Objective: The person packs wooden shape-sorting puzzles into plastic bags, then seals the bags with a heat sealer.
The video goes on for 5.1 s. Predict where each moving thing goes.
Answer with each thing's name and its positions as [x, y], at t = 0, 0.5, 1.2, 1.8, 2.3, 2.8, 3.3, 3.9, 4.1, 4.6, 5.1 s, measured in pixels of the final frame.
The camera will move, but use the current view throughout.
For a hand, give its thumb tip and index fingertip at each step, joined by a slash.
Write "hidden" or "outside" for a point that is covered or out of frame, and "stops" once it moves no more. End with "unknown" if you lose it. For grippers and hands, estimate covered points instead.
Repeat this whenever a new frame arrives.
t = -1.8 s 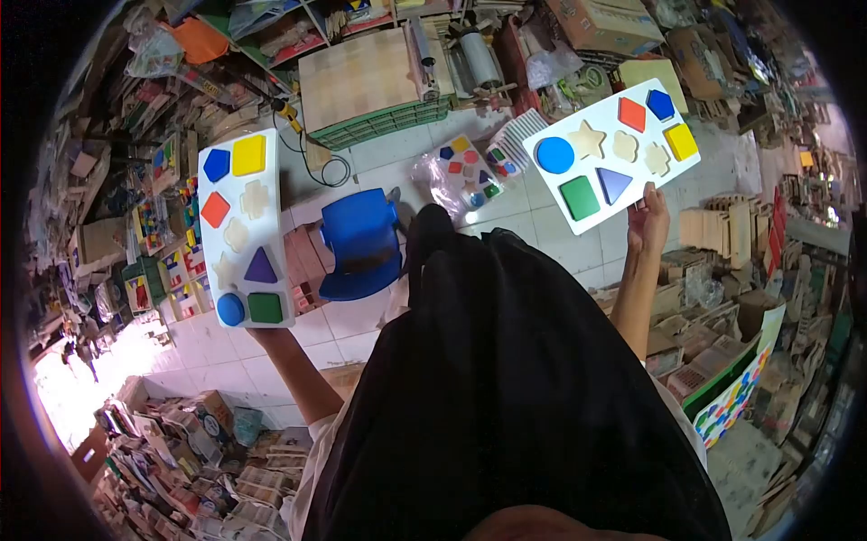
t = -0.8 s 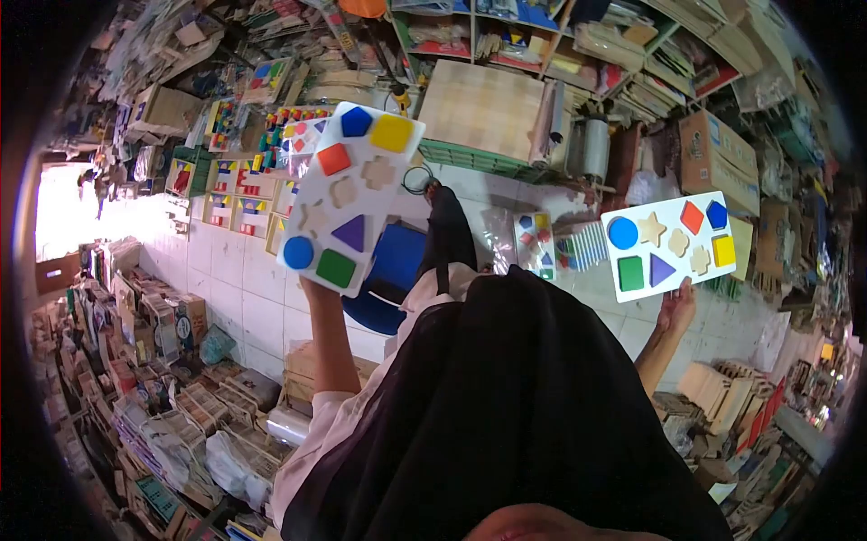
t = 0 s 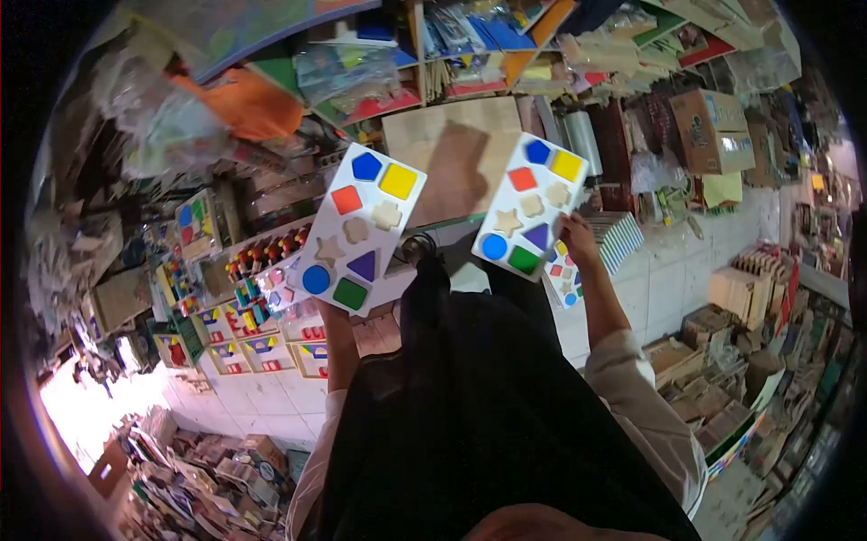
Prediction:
white shape-sorting puzzle board: [530, 206] [484, 169] [493, 160] stops
white shape-sorting puzzle board: [362, 227] [401, 176] [412, 162] [429, 170] [446, 199] [449, 189] stops
left hand: [322, 266]/[326, 253] [371, 196]/[373, 190] [379, 186]/[372, 186] [396, 199]/[378, 200] [403, 295]/[391, 297] [420, 329]/[416, 329] [387, 204]/[375, 192] [393, 185]/[376, 172] [398, 203]/[386, 190] [448, 237]/[445, 224] [489, 229]/[491, 215]
right hand: [562, 215]/[559, 214] [504, 167]/[502, 166] [513, 161]/[516, 155] [450, 186]/[448, 184] [459, 220]/[459, 215] [512, 255]/[524, 238] [501, 294]/[517, 276] [517, 262]/[534, 246] [566, 212]/[567, 213] [571, 166]/[571, 163] [584, 153]/[584, 147]

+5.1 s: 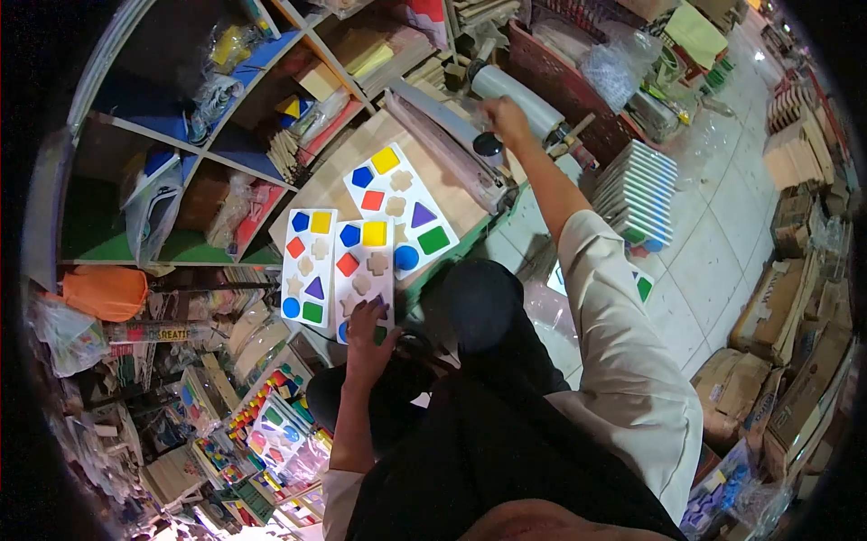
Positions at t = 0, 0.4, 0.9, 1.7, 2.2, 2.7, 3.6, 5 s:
white shape-sorting puzzle board: [363, 277] [363, 277] [363, 277] [363, 277] [363, 277] [363, 277] [382, 296] [513, 365]
clear plastic film bag: [477, 108] [485, 95] [477, 76] [451, 158] [451, 158] [426, 201] [391, 214] [428, 251]
left hand: [395, 332]/[384, 309] [395, 308]/[386, 280] [392, 294]/[381, 270] [417, 255]/[403, 237] [316, 276]/[304, 262] [328, 282]/[322, 266] [308, 297]/[313, 288] [430, 372]/[420, 360]
right hand: [492, 115]/[484, 108] [512, 77]/[507, 67] [482, 53]/[483, 51] [448, 228]/[432, 215] [405, 298]/[409, 278] [443, 204]/[439, 202] [400, 363]/[398, 353] [549, 422]/[550, 395]

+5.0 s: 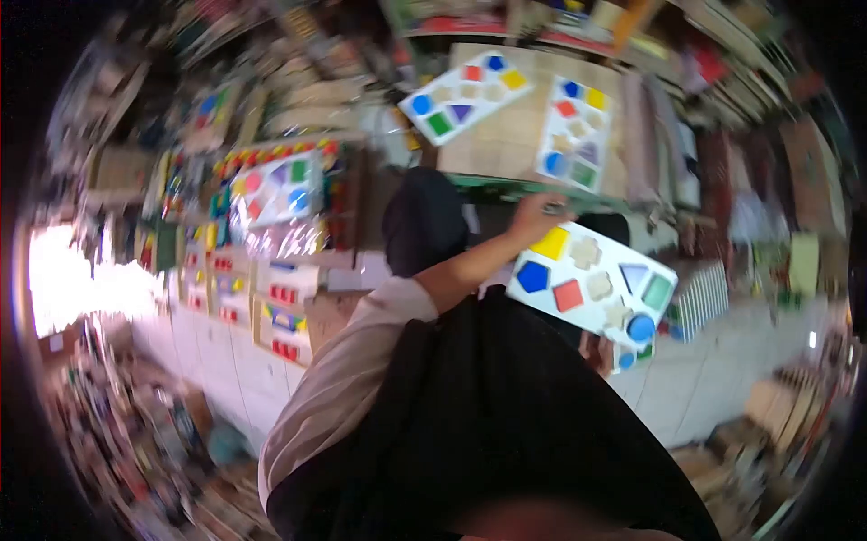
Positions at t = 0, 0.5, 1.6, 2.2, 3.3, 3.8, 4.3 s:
white shape-sorting puzzle board: [592, 281] [590, 217] [589, 88] [569, 75] [575, 51] [570, 53] [575, 62]
clear plastic film bag: [585, 156] [585, 105] [566, 112] [556, 99] [565, 100] stops
left hand: [572, 219]/[564, 206] [573, 111]/[571, 103] [566, 111]/[542, 77] [532, 81]/[525, 78] [553, 35]/[547, 33] [551, 39]/[546, 38] [555, 49]/[549, 47]
right hand: [611, 339]/[615, 322] [656, 231]/[648, 219] [624, 110]/[624, 108] [603, 101]/[609, 99] [660, 126]/[658, 129] [702, 178]/[696, 183] [697, 158]/[690, 168]

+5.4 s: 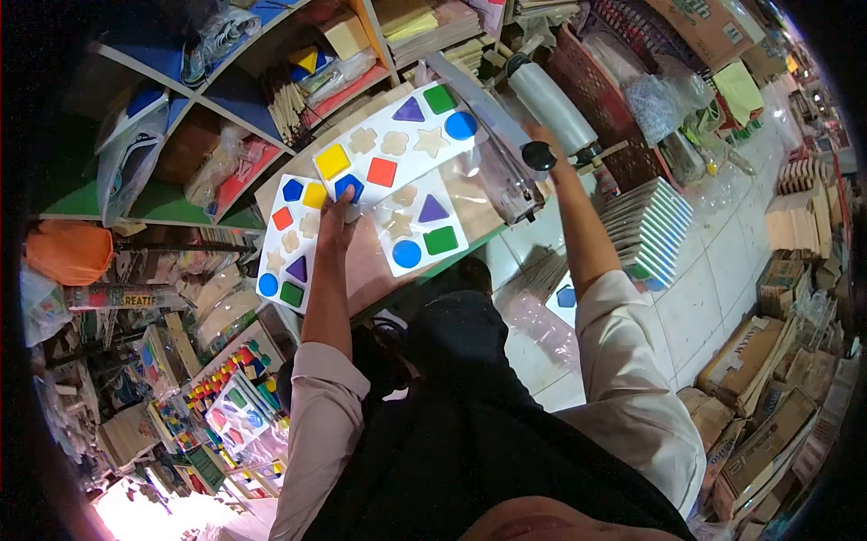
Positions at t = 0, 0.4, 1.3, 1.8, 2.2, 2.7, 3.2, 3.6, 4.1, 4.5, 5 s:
white shape-sorting puzzle board: [413, 212] [413, 212] [413, 212] [413, 212] [413, 212] [413, 212] [400, 205] [474, 313] [557, 296] [619, 333] [618, 335]
white shape-sorting puzzle board: [394, 146] [392, 149] [394, 153] [349, 239] [328, 382] [334, 368] [354, 298] [360, 272] stops
clear plastic film bag: [417, 176] [416, 177] [422, 180] [377, 260] [361, 386] [366, 373] [384, 312] [371, 289] stops
clear plastic film bag: hidden hidden hidden hidden hidden hidden hidden hidden hidden [507, 163] [485, 160]
heat sealer arm with black knob: [485, 108] [481, 115] [473, 109] [482, 128] [486, 111] stops
left hand: [350, 190]/[344, 178] [349, 194]/[342, 182] [350, 195]/[347, 185] [319, 304]/[309, 288] [316, 428]/[309, 416] [332, 412]/[324, 404] [346, 351]/[338, 339] [314, 352]/[365, 323] [464, 344]/[497, 323] [517, 226]/[512, 208] [465, 171]/[455, 168]
right hand: [520, 119]/[518, 116] [500, 124]/[516, 140] [491, 157]/[502, 155] [471, 193]/[478, 178] [459, 254]/[471, 253] [461, 249]/[461, 251] [475, 274]/[472, 272] [601, 313]/[583, 318] [631, 396]/[622, 352] [645, 381]/[648, 357] [651, 381]/[652, 355]

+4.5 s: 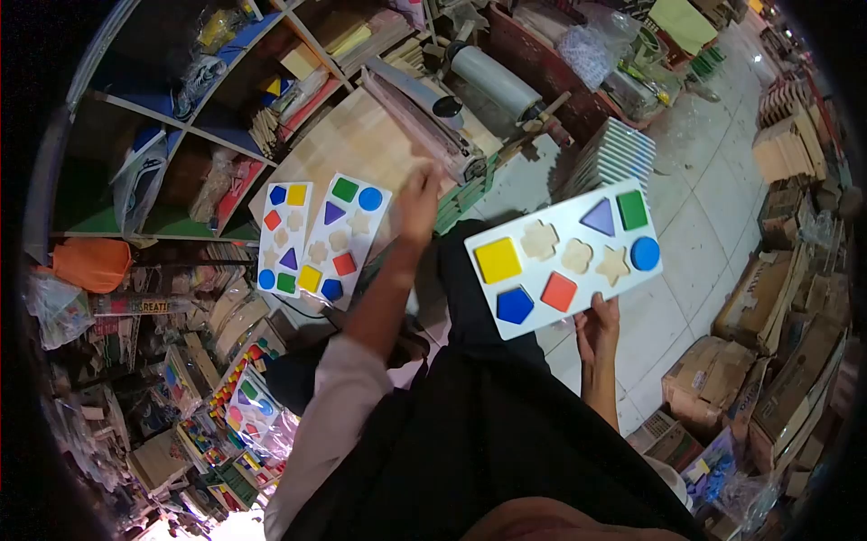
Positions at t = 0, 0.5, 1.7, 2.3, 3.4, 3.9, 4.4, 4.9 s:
white shape-sorting puzzle board: [569, 257] [565, 256] [379, 233] [344, 175] [323, 181] [323, 174] [315, 169] [351, 151]
clear plastic film bag: [417, 124] [409, 130] [320, 201] [331, 222] [334, 199] [336, 190] [338, 184] [374, 169]
left hand: [434, 170]/[435, 162] [399, 145]/[391, 144] [298, 239]/[297, 237] [334, 273]/[331, 269] [301, 221]/[293, 214] [291, 216]/[291, 208] [283, 211]/[285, 204] [320, 190]/[319, 183]
right hand: [599, 295]/[602, 273] [604, 291]/[604, 269] [414, 215]/[408, 208] [371, 184]/[372, 171] [365, 162]/[357, 151] [375, 177]/[382, 166] [420, 147]/[418, 151] [478, 137]/[483, 139]

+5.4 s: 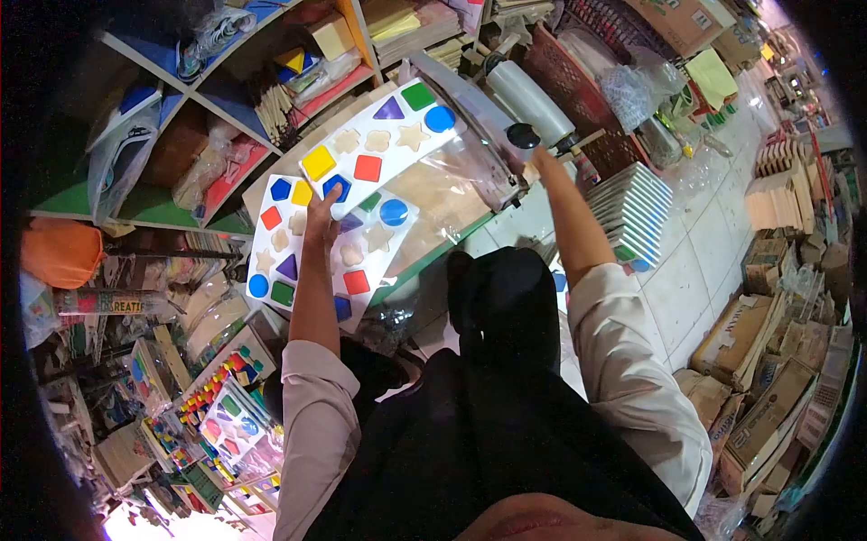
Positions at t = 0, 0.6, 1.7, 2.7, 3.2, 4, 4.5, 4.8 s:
white shape-sorting puzzle board: [378, 143] [378, 140] [346, 205] [371, 238] [368, 247] stops
white shape-sorting puzzle board: [282, 239] [282, 239] [282, 239] [282, 239] [282, 239] [287, 249] [415, 342] [406, 359]
clear plastic film bag: [409, 170] [411, 169] [379, 228] [399, 239] [388, 251] stops
clear plastic film bag: hidden hidden hidden [442, 153] [317, 243] [300, 253] [305, 252] [318, 249]
heat sealer arm with black knob: [469, 100] [461, 106] [469, 105] [465, 124] stops
left hand: [337, 187]/[332, 176] [337, 182]/[332, 171] [316, 276]/[310, 263] [400, 294]/[359, 288] [262, 306]/[228, 287] [256, 332]/[246, 311] [244, 296]/[244, 296] [261, 301]/[261, 299]
right hand: [502, 129]/[503, 129] [478, 123]/[499, 134] [524, 139]/[519, 140] [479, 209]/[482, 206] [316, 362]/[314, 360] [283, 326]/[281, 314] [452, 433]/[440, 412] [466, 441]/[448, 424]

